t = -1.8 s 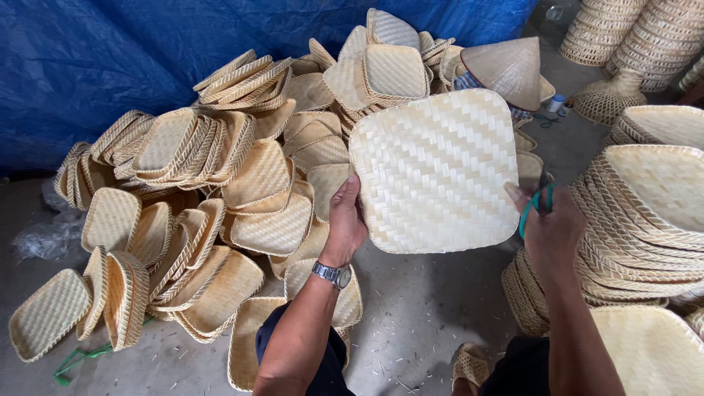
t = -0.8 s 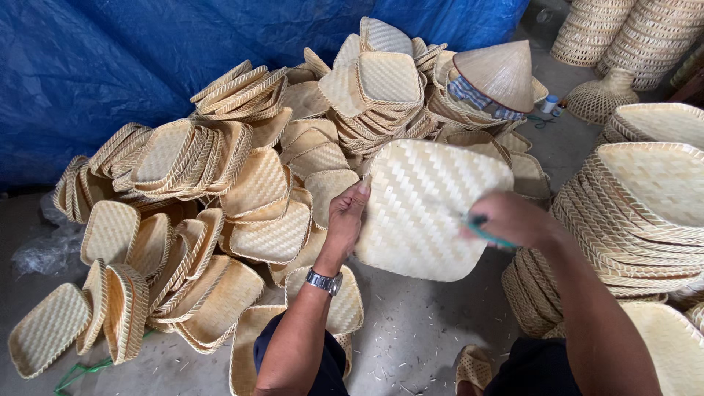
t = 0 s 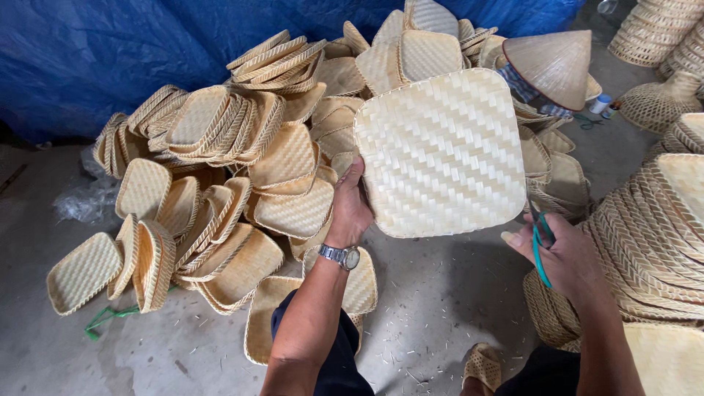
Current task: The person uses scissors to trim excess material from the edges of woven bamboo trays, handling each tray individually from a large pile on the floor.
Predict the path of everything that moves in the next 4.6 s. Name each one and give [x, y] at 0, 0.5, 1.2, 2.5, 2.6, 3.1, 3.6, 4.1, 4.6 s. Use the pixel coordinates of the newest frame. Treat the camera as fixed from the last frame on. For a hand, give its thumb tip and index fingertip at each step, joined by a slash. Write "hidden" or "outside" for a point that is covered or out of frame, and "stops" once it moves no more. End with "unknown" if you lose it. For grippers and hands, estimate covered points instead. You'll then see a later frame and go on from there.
teal-handled scissors: [539, 231] [537, 215] [597, 244] outside outside outside [524, 271] [504, 263] [577, 239]
square woven bamboo tray: [440, 154] [436, 164] [506, 194] [697, 388] [695, 387] [703, 386] [692, 385] stops
square woven bamboo tray: [354, 284] [354, 284] [354, 284] [354, 284] [354, 284] [354, 284] [354, 284] [354, 284] [496, 209]
left hand: [357, 159]/[373, 150] [412, 186]/[415, 177] [486, 269]/[522, 254] [462, 254]/[469, 237] [459, 255]/[468, 238] [426, 250]/[434, 236] [399, 283]/[394, 274] [407, 286]/[403, 282] [466, 249]/[473, 246]
right hand: [510, 237]/[528, 227] [519, 210]/[514, 204] [583, 249]/[597, 249] outside outside outside [513, 263]/[531, 276] [497, 271]/[519, 276] [567, 230]/[571, 233]

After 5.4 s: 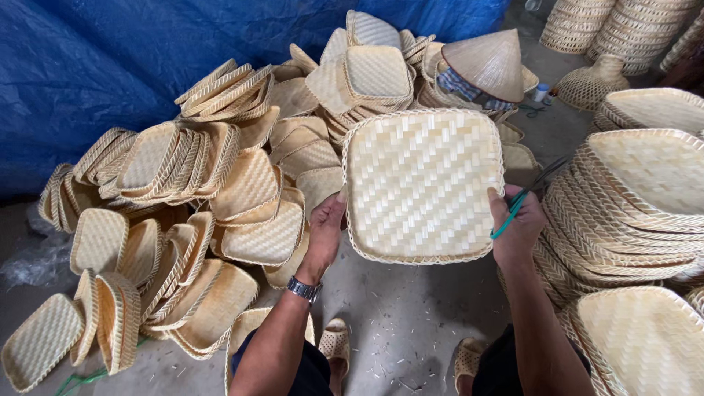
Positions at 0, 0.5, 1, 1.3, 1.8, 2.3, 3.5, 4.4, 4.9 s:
teal-handled scissors: [520, 197] [512, 203] [516, 200] [513, 201] [498, 215] [519, 206] [497, 238] [553, 207] [523, 242]
square woven bamboo tray: [424, 186] [413, 195] [418, 198] [417, 202] [422, 220] [446, 215] [405, 189] [444, 222] [426, 272]
left hand: [341, 197]/[357, 190] [417, 240]/[409, 200] [416, 239]/[416, 213] [416, 237]/[414, 217] [414, 240]/[428, 230] [423, 287]/[447, 263] [390, 234]/[399, 213] [344, 194]/[355, 187] [360, 217]/[359, 218]
right hand: [492, 194]/[498, 194] [484, 197]/[493, 197] [486, 196]/[495, 197] [487, 199]/[496, 198] [480, 207]/[495, 202] [499, 200]/[512, 208] [482, 222]/[483, 226] [527, 199]/[527, 196] [510, 227]/[508, 235]

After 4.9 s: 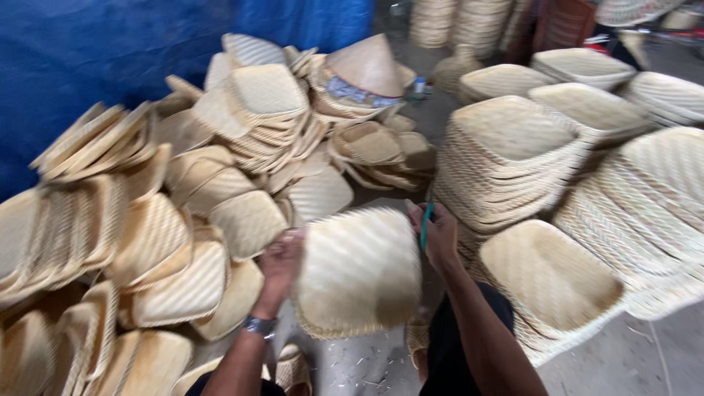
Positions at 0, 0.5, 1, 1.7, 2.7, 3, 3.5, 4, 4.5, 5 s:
teal-handled scissors: [427, 218] [409, 235] [427, 185] [397, 173] [395, 171] [370, 199] [386, 206] [385, 205] [385, 206] [425, 199]
square woven bamboo tray: [356, 271] [336, 209] [350, 201] [268, 163] [338, 222] [357, 250] [347, 243] [341, 245] [334, 250] [321, 213]
left hand: [279, 238]/[278, 240] [263, 230]/[269, 228] [274, 216]/[286, 207] [210, 224]/[216, 209] [322, 237]/[304, 214] [351, 245]/[345, 224] [322, 247]/[320, 223] [320, 250]/[320, 225] [308, 253]/[311, 227] [244, 223]/[245, 205]
right hand: [413, 208]/[414, 215] [394, 226]/[391, 227] [407, 178]/[406, 182] [371, 183]/[372, 166] [375, 182]/[377, 173] [366, 203]/[369, 191] [376, 226]/[402, 214] [378, 225]/[401, 206] [382, 226]/[402, 206] [404, 201]/[410, 202]

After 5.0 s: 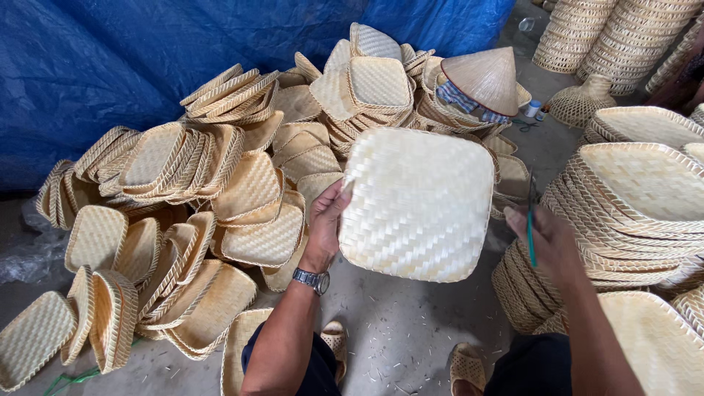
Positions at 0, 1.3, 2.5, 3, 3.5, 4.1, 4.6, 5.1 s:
teal-handled scissors: [530, 220] [490, 202] [477, 220] [476, 219] [482, 242] [452, 229] [436, 215] [432, 218]
square woven bamboo tray: [417, 204] [404, 164] [393, 159] [394, 160] [382, 152] [416, 178] [433, 195] [426, 195]
left hand: [346, 192]/[351, 176] [329, 182]/[328, 159] [324, 183]/[318, 159] [325, 182]/[320, 160] [313, 180]/[322, 166] [367, 195]/[371, 176] [379, 203]/[383, 184] [378, 204]/[382, 184]
right hand: [507, 216]/[510, 219] [462, 210]/[497, 215] [471, 231]/[495, 226] [476, 233]/[491, 229] [457, 246]/[483, 252] [433, 242]/[463, 237] [421, 232]/[458, 224] [417, 232]/[453, 234]

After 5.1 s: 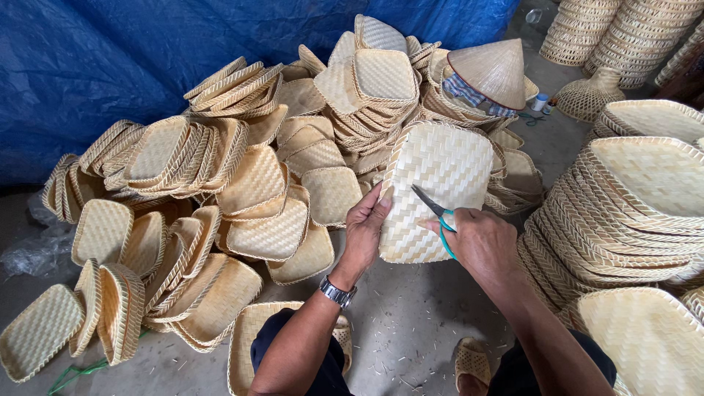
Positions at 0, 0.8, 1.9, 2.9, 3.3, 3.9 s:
teal-handled scissors: [441, 215] [567, 216] [545, 214] outside outside [663, 385]
square woven bamboo tray: [436, 191] [442, 194] [466, 176] outside [697, 329] [667, 323]
left hand: [388, 200]/[391, 180] [355, 188]/[363, 174] [433, 254]/[460, 239] [439, 253]/[449, 234] [436, 256]/[445, 238] [426, 252]/[437, 233]
right hand: [427, 229]/[463, 231] [549, 202]/[550, 212] [524, 201]/[533, 223] outside outside [649, 370]/[663, 391]

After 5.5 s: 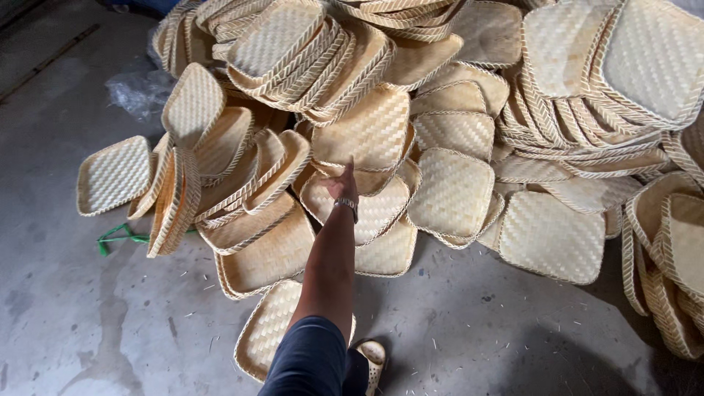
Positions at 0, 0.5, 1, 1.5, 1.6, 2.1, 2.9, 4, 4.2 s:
square woven bamboo tray: [361, 128] [332, 263] [355, 304] [587, 265] [641, 310] outside outside outside outside
square woven bamboo tray: [376, 178] [341, 323] [285, 319] outside stops
left hand: [351, 153]/[311, 172] [293, 286]/[275, 267] [324, 279]/[326, 257] [480, 272]/[488, 234] [513, 301]/[522, 260] outside/[675, 374] outside/[649, 364] outside outside

